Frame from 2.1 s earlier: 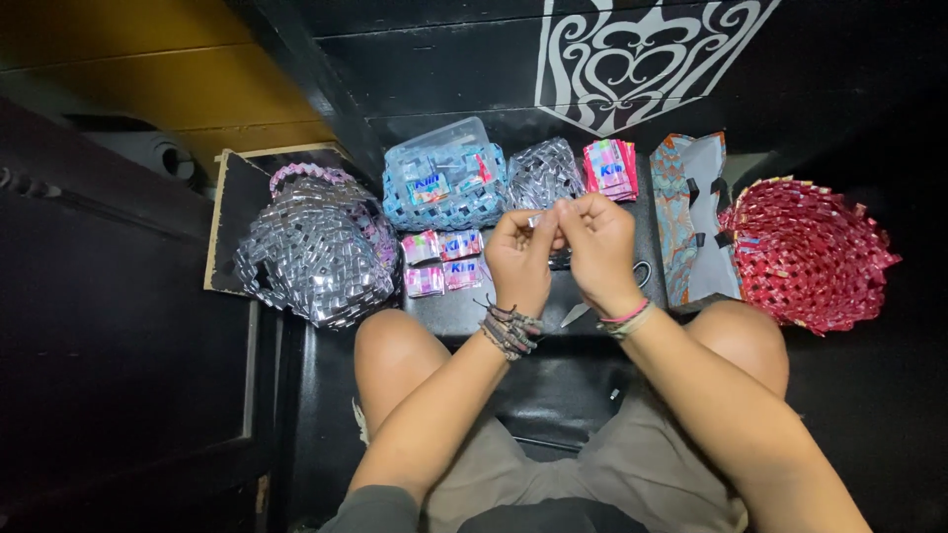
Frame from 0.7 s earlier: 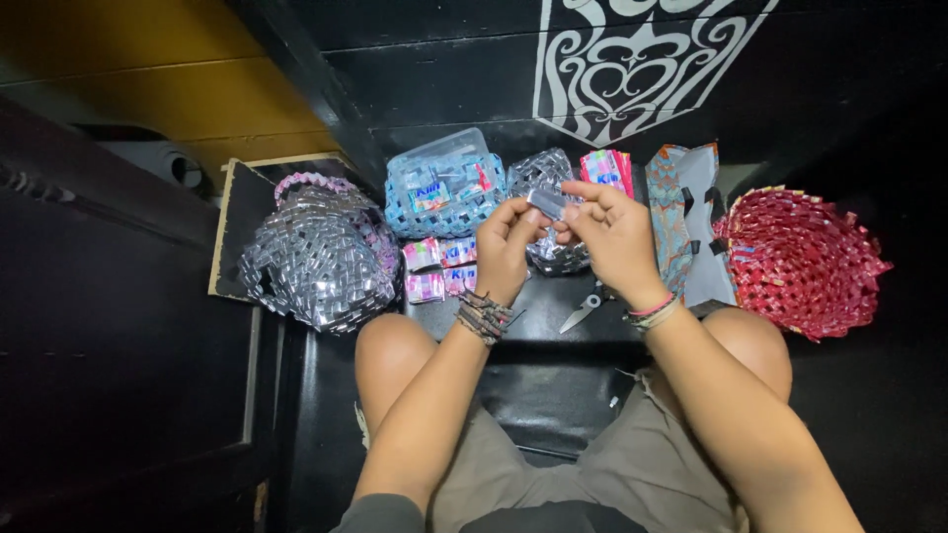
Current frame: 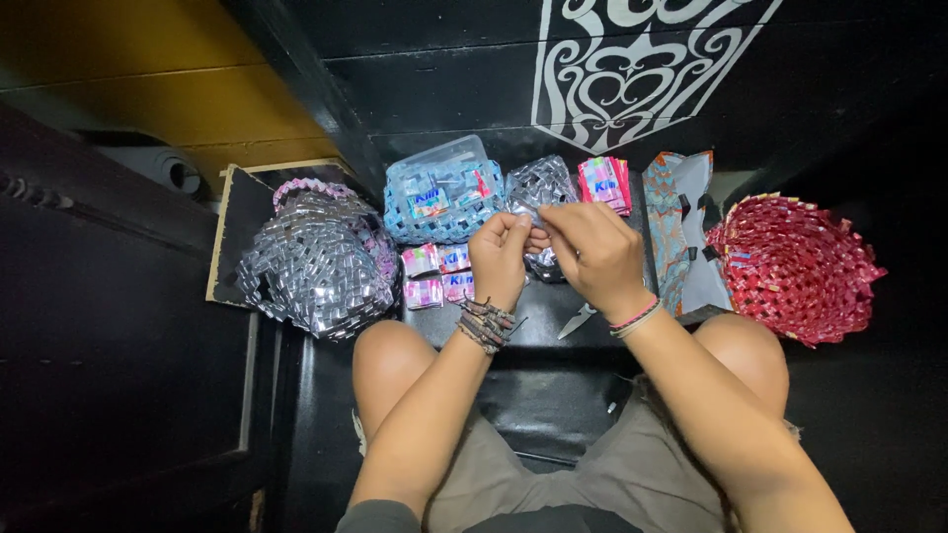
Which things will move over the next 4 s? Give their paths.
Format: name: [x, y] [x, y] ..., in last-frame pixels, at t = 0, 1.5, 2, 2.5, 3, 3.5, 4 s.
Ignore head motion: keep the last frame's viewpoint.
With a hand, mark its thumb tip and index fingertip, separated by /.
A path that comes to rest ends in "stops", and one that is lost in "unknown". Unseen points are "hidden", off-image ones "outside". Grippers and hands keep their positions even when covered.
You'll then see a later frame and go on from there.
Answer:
small silver foil wrapper: [530, 216] [555, 221] [555, 221] [558, 222] [557, 227] [564, 232] [555, 212]
left hand: [523, 219]/[531, 229] [550, 224]/[547, 221] [540, 222]/[545, 217] [549, 231]/[545, 221] [546, 231]/[549, 209] [553, 241]/[556, 226] [539, 223]/[538, 219]
right hand: [549, 220]/[538, 214] [560, 222]/[561, 220] [564, 224]/[561, 226] [571, 221]/[567, 234] [570, 226]/[570, 241] [574, 231]/[573, 243] [554, 223]/[554, 184]

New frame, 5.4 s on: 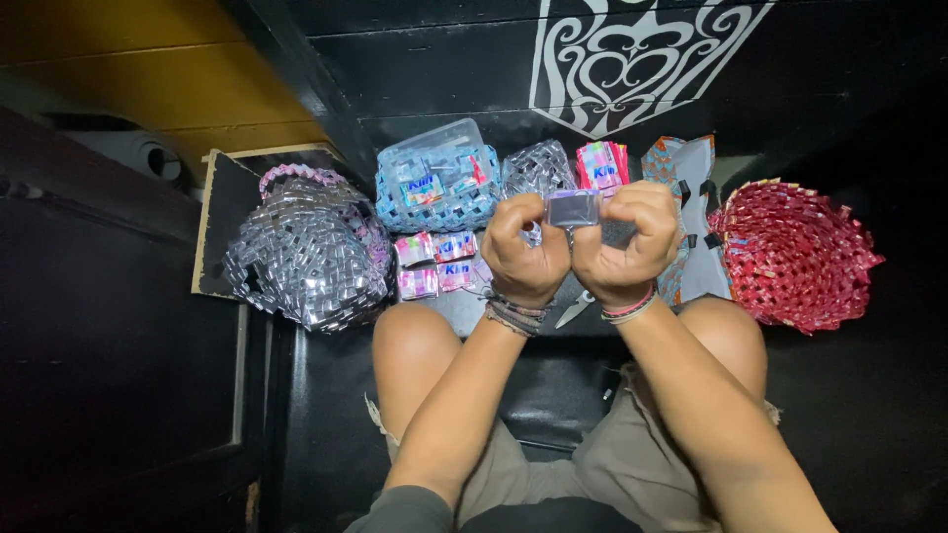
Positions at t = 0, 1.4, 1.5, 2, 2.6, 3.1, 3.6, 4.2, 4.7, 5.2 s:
small silver foil wrapper: [572, 209] [568, 216] [568, 221] [562, 251] [560, 297] [561, 264] [553, 255] [545, 239] [557, 231] [556, 234]
left hand: [545, 196]/[541, 208] [538, 220]/[561, 205] [540, 213]/[566, 200] [548, 253]/[556, 246] [558, 314]/[534, 301] [555, 269]/[556, 259] [543, 248]/[542, 258] [530, 238]/[529, 229] [552, 235]/[552, 218] [545, 231]/[545, 233]
right hand: [598, 198]/[610, 208] [586, 214]/[574, 212] [582, 218]/[572, 216] [570, 260]/[580, 254] [583, 305]/[595, 307] [574, 265]/[583, 272] [562, 256]/[566, 255] [565, 237]/[562, 235] [568, 227]/[568, 218] [568, 228]/[568, 230]

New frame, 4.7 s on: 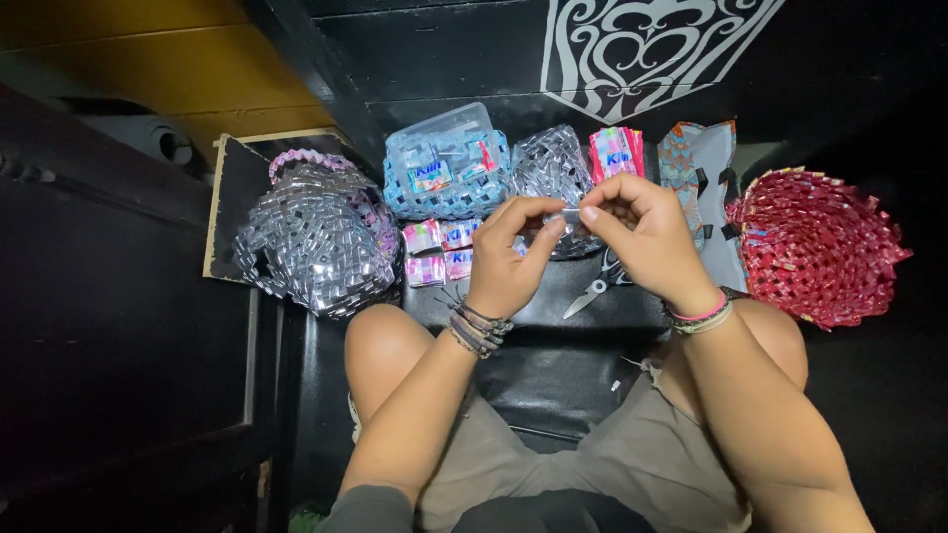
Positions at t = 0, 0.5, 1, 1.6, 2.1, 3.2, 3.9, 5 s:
small silver foil wrapper: [569, 216] [568, 219] [559, 214] [563, 200] [555, 200] [558, 203] stops
left hand: [563, 220]/[564, 202] [556, 216]/[556, 218] [547, 212]/[549, 219] [537, 206]/[542, 195] [526, 196]/[540, 186] [554, 207]/[554, 197] stops
right hand: [581, 212]/[581, 202] [581, 213]/[581, 216] [568, 213]/[572, 212] [593, 193]/[585, 178] [583, 196]/[573, 184] [568, 207]/[567, 194] [578, 214]/[582, 208] [578, 214]/[578, 197]

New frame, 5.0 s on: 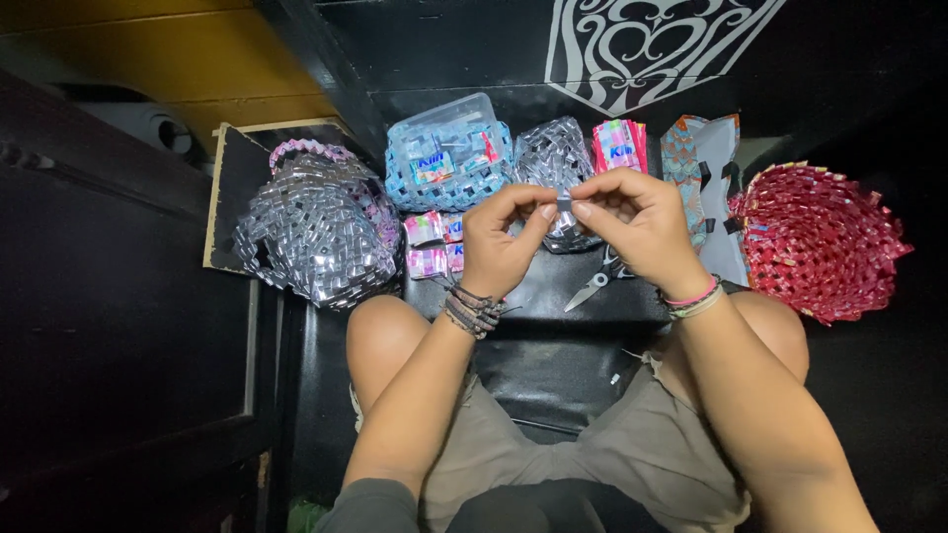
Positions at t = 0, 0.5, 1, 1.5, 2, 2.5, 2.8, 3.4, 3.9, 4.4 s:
small silver foil wrapper: [564, 200] [562, 204] [564, 221] [564, 206] [566, 197] [563, 194] [561, 192] [565, 193] [571, 191] [560, 190]
left hand: [549, 203]/[552, 194] [547, 206]/[553, 211] [550, 219]/[556, 220] [557, 214]/[555, 208] [551, 206]/[554, 202] [516, 183]/[546, 193] [560, 199]/[560, 198] [553, 198]/[556, 197] [558, 202]/[560, 198] [537, 190]/[557, 185]
right hand: [580, 208]/[580, 190] [578, 211]/[577, 202] [573, 221]/[578, 214] [574, 216]/[577, 197] [562, 207]/[571, 177] [587, 184]/[584, 188] [580, 190]/[577, 194] [586, 188]/[579, 198] [566, 196]/[567, 194] [585, 184]/[577, 189]

